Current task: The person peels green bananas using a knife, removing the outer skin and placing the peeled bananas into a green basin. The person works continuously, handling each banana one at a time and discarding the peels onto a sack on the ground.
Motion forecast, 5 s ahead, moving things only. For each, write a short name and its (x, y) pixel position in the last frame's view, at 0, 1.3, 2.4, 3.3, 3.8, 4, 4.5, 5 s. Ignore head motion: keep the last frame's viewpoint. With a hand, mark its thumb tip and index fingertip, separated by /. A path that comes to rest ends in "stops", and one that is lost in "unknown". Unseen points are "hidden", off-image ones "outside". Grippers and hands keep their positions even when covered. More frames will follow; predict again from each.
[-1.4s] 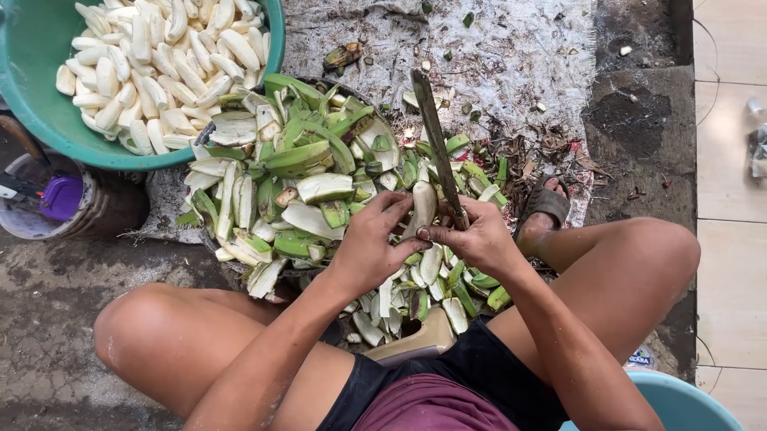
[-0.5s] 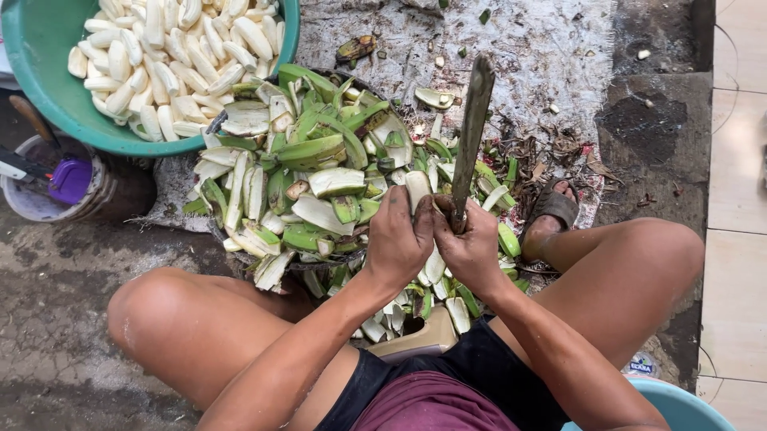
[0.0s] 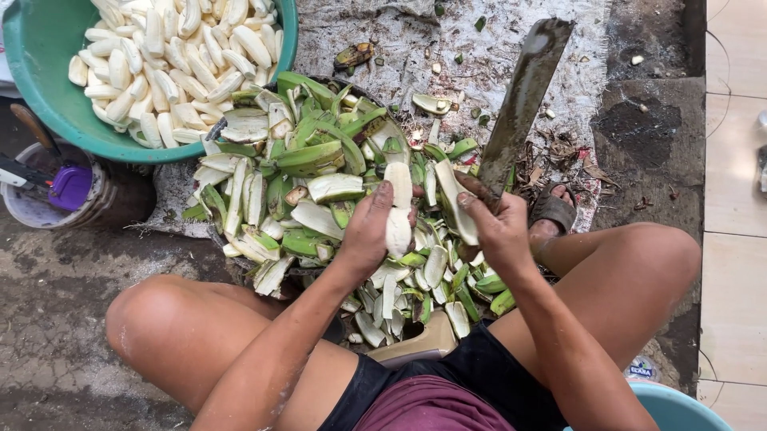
large knife: (520, 108) (454, 178) (488, 148) (422, 259) (472, 193) (449, 209) (425, 263) (424, 227)
thick green banana: hidden hidden (429, 211) (426, 246) (417, 212) (425, 238) (417, 234) (430, 279)
left hand: (385, 184)/(418, 203) (419, 269)/(423, 248) (452, 228)/(433, 206) (428, 281)/(422, 251) (396, 214)/(382, 205) (417, 282)/(415, 234) (432, 271)/(420, 236) (431, 314)/(438, 279)
right hand: (464, 192)/(458, 210) (449, 228)/(460, 230) (471, 194)/(493, 236) (463, 267)/(472, 288) (499, 223)/(463, 242) (482, 232)/(455, 249) (465, 273)/(475, 288) (465, 253)/(471, 280)

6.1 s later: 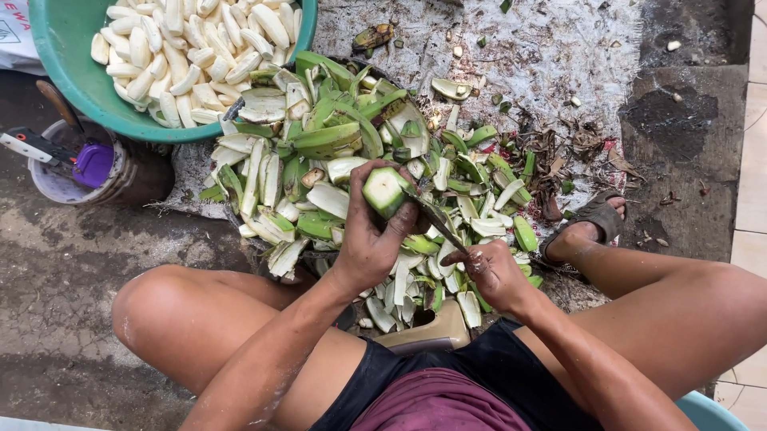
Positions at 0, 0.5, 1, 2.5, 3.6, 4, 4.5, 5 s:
large knife: (436, 220) (492, 159) (495, 146) (557, 126) (454, 170) (457, 156) (451, 165) (487, 149)
thick green banana: (388, 194) (429, 208) (449, 222) (447, 214) (439, 212) (435, 223) (438, 231) (439, 233)
left hand: (412, 204)/(392, 165) (441, 204)/(423, 178) (452, 251)/(441, 194) (452, 233)/(446, 205) (458, 224)/(428, 182) (447, 236)/(431, 197) (456, 239)/(443, 205) (451, 243)/(446, 204)
right hand: (473, 251)/(454, 280) (460, 238)/(449, 222) (471, 237)/(474, 250) (479, 214)/(480, 220) (460, 243)/(446, 242) (441, 248)/(441, 228) (450, 241)/(461, 254) (452, 235)/(460, 256)

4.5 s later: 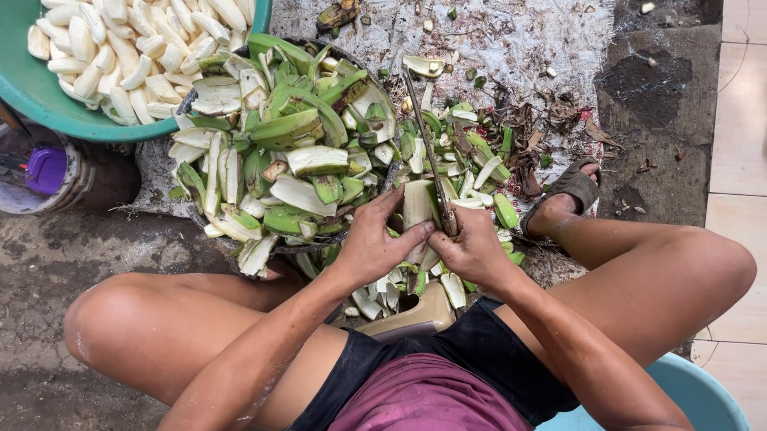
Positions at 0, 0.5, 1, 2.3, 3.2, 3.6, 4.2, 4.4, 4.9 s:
large knife: (428, 146) (463, 127) (526, 113) (417, 214) (416, 199) (458, 129) (441, 121) (455, 113) (511, 85)
thick green banana: (418, 215) (419, 218) (404, 190) (329, 157) (330, 160) (403, 194) (415, 205) (416, 208) (378, 179)
left hand: (435, 223)/(421, 188) (431, 228)/(424, 187) (411, 192)/(402, 180) (321, 136)/(307, 133) (333, 160)/(315, 138) (420, 200)/(397, 170) (419, 216)/(404, 172) (416, 219)/(408, 173) (365, 180)/(379, 156)
right hand: (432, 225)/(444, 237) (432, 219)/(442, 239) (445, 197)/(446, 224) (452, 241)/(487, 249) (453, 231)/(422, 268) (419, 230)/(420, 191) (431, 214)/(431, 218) (433, 209)/(438, 214) (461, 175)/(469, 190)

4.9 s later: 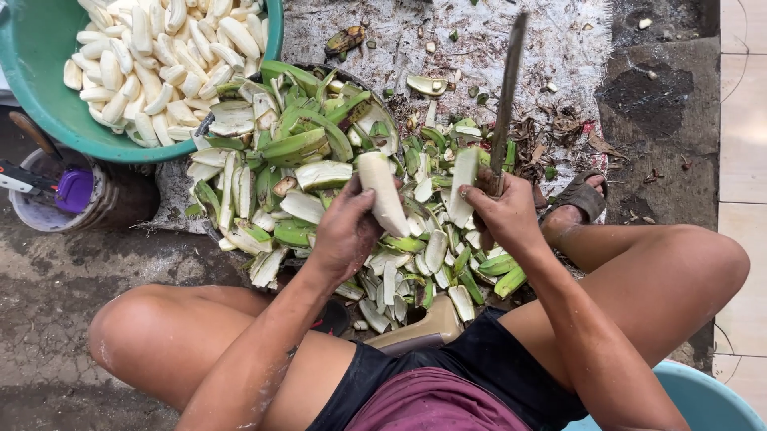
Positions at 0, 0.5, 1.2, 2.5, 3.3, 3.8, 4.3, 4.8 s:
large knife: (507, 102) (396, 207) (443, 144) (523, 231) (454, 197) (418, 242) (461, 193) (438, 210)
thick green banana: (382, 193) (387, 226) (222, 56) hidden hidden hidden hidden hidden
green banana: hidden hidden hidden hidden (419, 223) (429, 227) (392, 190) (359, 179)
left hand: (369, 193)/(383, 171) (371, 199)/(397, 201) (239, 157)/(293, 130) (389, 217)/(402, 204) (434, 251)/(418, 221) (425, 253)/(418, 237) (410, 206)/(400, 176) (364, 170)/(363, 142)
right hand: (463, 188)/(470, 202) (433, 240)/(471, 243) (475, 192)/(441, 221) (500, 242)/(518, 247) (467, 241)/(481, 260) (459, 257)/(481, 271) (491, 226)/(449, 249) (472, 241)/(436, 261)

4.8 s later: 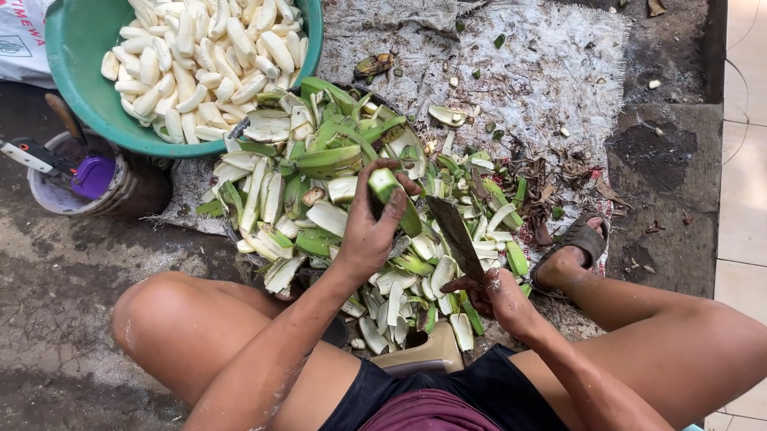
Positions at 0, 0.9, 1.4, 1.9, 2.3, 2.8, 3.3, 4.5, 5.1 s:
large knife: (455, 237) (439, 238) (430, 232) (485, 205) (499, 174) (496, 172) (481, 171) (494, 164) (529, 154)
green banana: (394, 200) (399, 208) (392, 203) (404, 204) (459, 240) (464, 243) (460, 245) (448, 254) (433, 230)
left hand: (403, 192)/(400, 165) (408, 213)/(398, 185) (391, 202)/(391, 181) (409, 191)/(399, 172) (474, 269)/(456, 218) (472, 272)/(459, 222) (463, 274)/(458, 228) (451, 268)/(446, 240) (457, 251)/(428, 213)
right hand: (488, 271)/(449, 286) (470, 266)/(451, 294) (464, 259)/(435, 290) (504, 253)/(452, 288) (460, 254)/(468, 261) (465, 263)/(470, 262) (467, 261)/(469, 263) (471, 256)/(466, 267) (482, 235)/(470, 223)

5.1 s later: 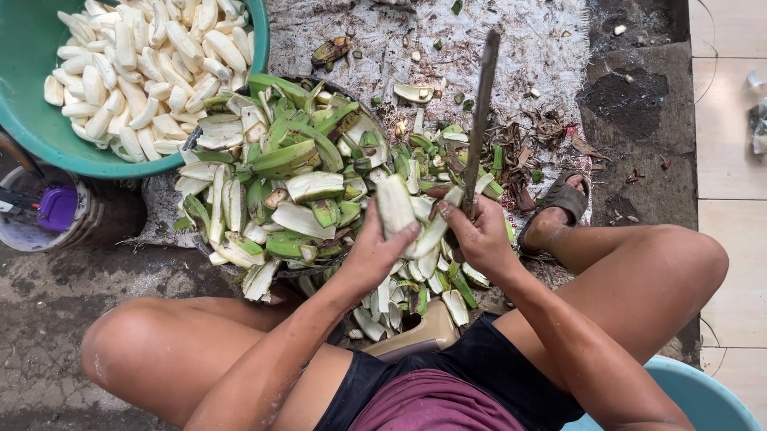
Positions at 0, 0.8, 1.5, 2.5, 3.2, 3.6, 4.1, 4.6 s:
large knife: (481, 120) (461, 131) (496, 126) (465, 137) (479, 113) (496, 107) (515, 106) (487, 211)
green banana: (397, 212) (411, 223) (419, 224) (422, 223) (403, 221) (383, 219) hidden hidden
left hand: (421, 230)/(391, 195) (420, 240)/(408, 199) (433, 244)/(415, 200) (431, 243)/(418, 195) (411, 232)/(407, 197) (385, 212)/(379, 199) (337, 172)/(347, 165) (366, 177)/(372, 171)
right hand: (445, 211)/(432, 200) (435, 217)/(429, 224) (443, 203)/(437, 239) (429, 219)/(428, 224) (440, 210)/(440, 222) (467, 191)/(467, 170) (473, 183)/(469, 170) (499, 257)/(507, 256)

